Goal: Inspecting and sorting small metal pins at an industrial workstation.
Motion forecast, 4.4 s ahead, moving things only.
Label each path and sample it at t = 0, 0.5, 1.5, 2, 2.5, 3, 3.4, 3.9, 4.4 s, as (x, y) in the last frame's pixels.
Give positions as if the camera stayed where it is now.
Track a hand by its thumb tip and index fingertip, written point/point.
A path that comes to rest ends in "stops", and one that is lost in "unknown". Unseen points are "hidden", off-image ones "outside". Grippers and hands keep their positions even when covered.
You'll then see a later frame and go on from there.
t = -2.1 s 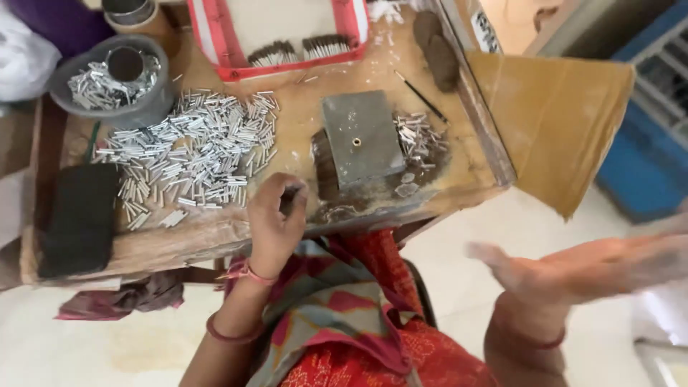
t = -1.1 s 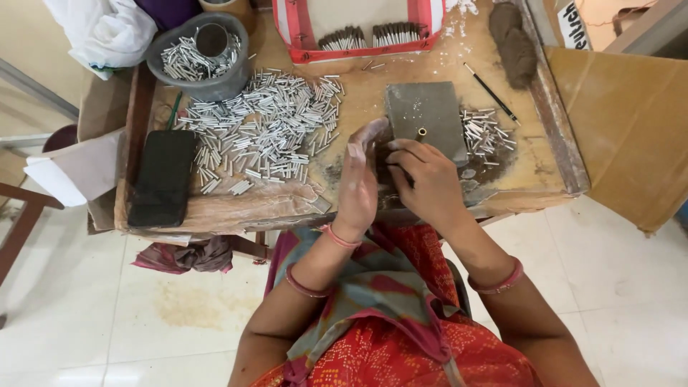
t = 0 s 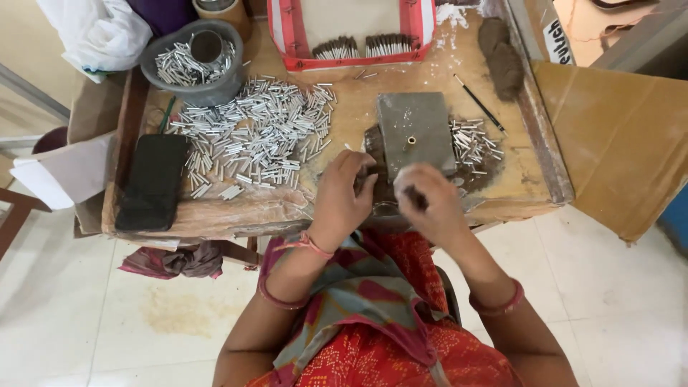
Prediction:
small silver metal tube: hidden hidden hidden hidden hidden (424, 205) (417, 212) (424, 214) (426, 219)
left hand: (373, 178)/(371, 168) (363, 169)/(365, 163) (395, 210)/(393, 207) (331, 153)/(331, 139) (362, 190)/(371, 171) (411, 213)/(419, 197) (411, 223)/(419, 201) (417, 224)/(416, 216) (421, 224)/(413, 219)
right hand: (399, 191)/(401, 187) (392, 218)/(395, 209) (402, 221)/(408, 204) (415, 202)/(414, 197) (412, 200)/(415, 194) (440, 202)/(431, 201) (437, 209)/(429, 204) (442, 220)/(440, 214) (440, 223)/(439, 219)

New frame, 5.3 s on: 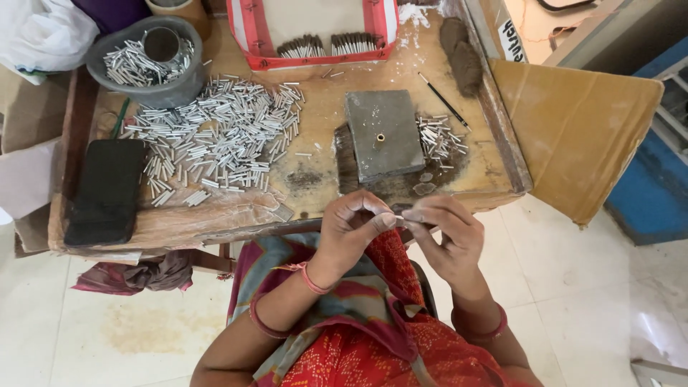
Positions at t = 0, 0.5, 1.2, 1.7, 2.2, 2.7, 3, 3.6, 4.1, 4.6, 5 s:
left hand: (392, 219)/(387, 217) (394, 224)/(387, 220) (393, 215)/(386, 217) (352, 142)/(347, 123) (339, 119)/(343, 116) (331, 132)/(328, 127) (335, 167)/(336, 153) (348, 179)/(346, 155) (358, 190)/(355, 186) (330, 182)/(330, 168) (319, 180)/(324, 165)
right hand: (409, 220)/(408, 210) (409, 221)/(413, 217) (400, 216)/(402, 212) (431, 146)/(430, 139) (343, 187)/(342, 172) (349, 165)/(346, 158) (351, 164)/(351, 155) (381, 169)/(379, 166) (363, 219)/(362, 212) (373, 197)/(373, 191) (370, 194)/(373, 189)

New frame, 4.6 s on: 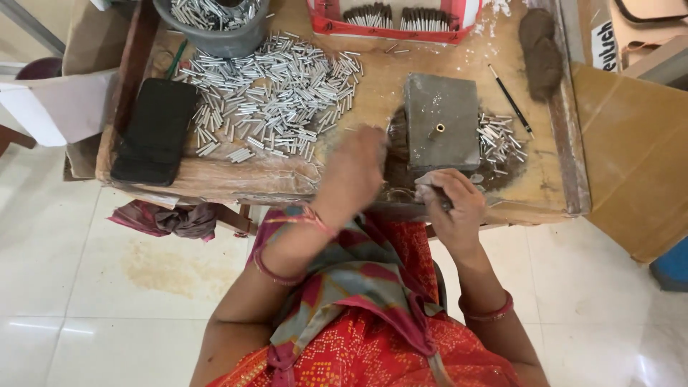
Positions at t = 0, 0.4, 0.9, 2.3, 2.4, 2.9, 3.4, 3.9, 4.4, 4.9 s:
small silver metal tube: hidden hidden (446, 186) (444, 205) (445, 203) (440, 199) (443, 200) (446, 203) (452, 203) (432, 192)
left hand: (383, 162)/(386, 148) (373, 159)/(382, 144) (435, 197)/(446, 180) (436, 206)/(430, 201) (436, 207)/(430, 201) (432, 204)/(426, 197) (436, 204)/(432, 199) (438, 204)/(432, 201) (445, 203)/(432, 208) (428, 187)/(421, 193)
right hand: (424, 187)/(427, 181) (422, 183)/(426, 179) (457, 189)/(450, 187) (461, 210)/(460, 205) (460, 209)/(459, 204) (447, 206)/(451, 199) (453, 205)/(455, 192) (452, 207)/(459, 197) (452, 208)/(461, 210) (437, 203)/(439, 192)

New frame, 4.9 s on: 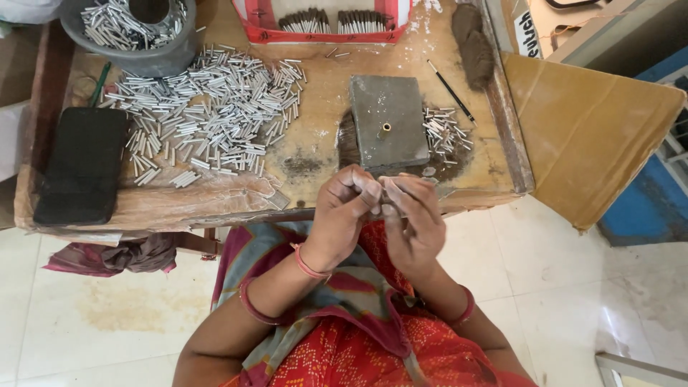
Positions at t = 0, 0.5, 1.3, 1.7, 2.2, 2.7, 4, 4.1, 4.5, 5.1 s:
small silver metal tube: hidden hidden hidden hidden hidden hidden hidden hidden (383, 178) (386, 199)
tuft of brown bristles: hidden hidden hidden (353, 153) (382, 190) (375, 168) (373, 187) (374, 184) (386, 180) (389, 201)
left hand: (378, 187)/(372, 194) (379, 194)/(354, 139) (338, 161)/(342, 141) (343, 162)/(343, 150) (368, 189)/(374, 183) (333, 169)/(334, 164) (283, 151)/(285, 139) (290, 158)/(296, 140) (371, 184)/(377, 173) (377, 208)/(384, 190)
right hand: (388, 202)/(388, 192) (443, 140)/(451, 124) (358, 157)/(357, 150) (370, 154)/(368, 148) (382, 200)/(377, 185) (376, 174)/(377, 168) (376, 182)/(377, 176) (377, 181)/(378, 175) (397, 181)/(388, 179) (396, 206)/(391, 194)

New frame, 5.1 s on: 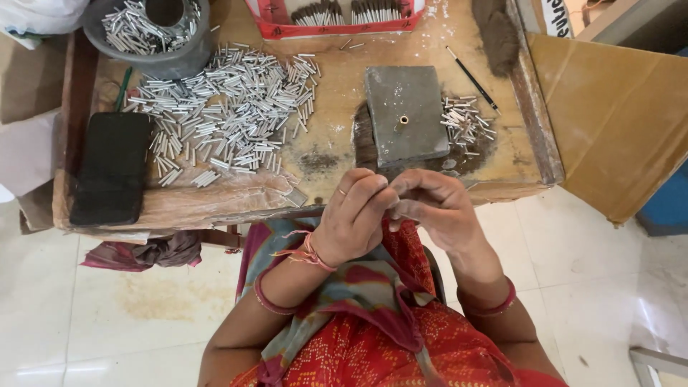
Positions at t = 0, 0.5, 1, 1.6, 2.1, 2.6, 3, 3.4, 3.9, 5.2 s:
small silver metal tube: (393, 195) (401, 195) (399, 196) (397, 196) (399, 200) (405, 204) (409, 202) (407, 175) hidden hidden
tuft of brown bristles: (397, 197) (408, 195) (406, 196) (404, 196) (406, 200) (413, 205) (415, 204) hidden hidden hidden
left hand: (384, 204)/(390, 186) (391, 199)/(385, 194) (392, 201)/(385, 196) (391, 202)/(383, 196) (395, 203)/(389, 199) (400, 204)/(391, 203) (404, 201)/(391, 206) (395, 179)/(391, 181) (365, 135)/(362, 120) (353, 147)/(352, 139)
right hand: (405, 202)/(399, 190) (419, 195)/(417, 189) (418, 197)/(417, 192) (407, 201)/(411, 196) (406, 204)/(409, 194) (411, 206)/(418, 198) (413, 203)/(417, 199) (414, 176)/(414, 176) (390, 169)/(394, 155) (371, 139)/(368, 133)

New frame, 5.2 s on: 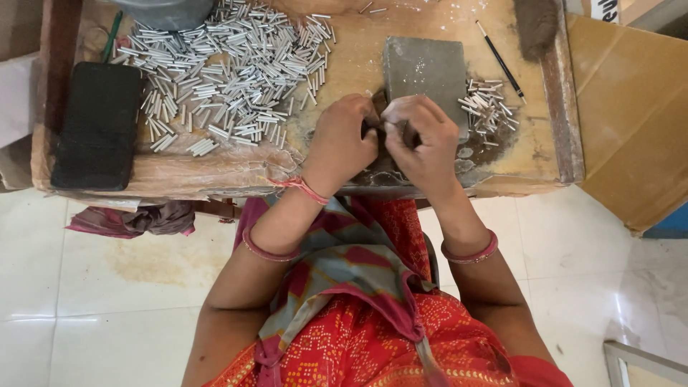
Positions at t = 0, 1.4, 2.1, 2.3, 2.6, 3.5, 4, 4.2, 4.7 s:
small silver metal tube: hidden hidden (429, 168) (421, 171) (421, 177) (423, 184) (425, 186) stops
tuft of brown bristles: (380, 127) (402, 162) (430, 171) (430, 174) (429, 180) (429, 185) (433, 188) stops
left hand: (370, 131)/(370, 122) (303, 118)/(298, 101) (416, 178)/(426, 161) (415, 187)/(426, 163) (414, 194)/(424, 184) (418, 192)/(410, 183) (418, 190)/(414, 185) (419, 186)/(413, 187) (421, 189)/(411, 189)
right hand: (392, 126)/(391, 118) (402, 163)/(406, 155) (440, 169)/(433, 165) (440, 176)/(434, 167) (435, 193)/(435, 183) (434, 188)/(436, 182) (432, 189)/(437, 176) (431, 192)/(440, 181) (434, 190)/(443, 182)

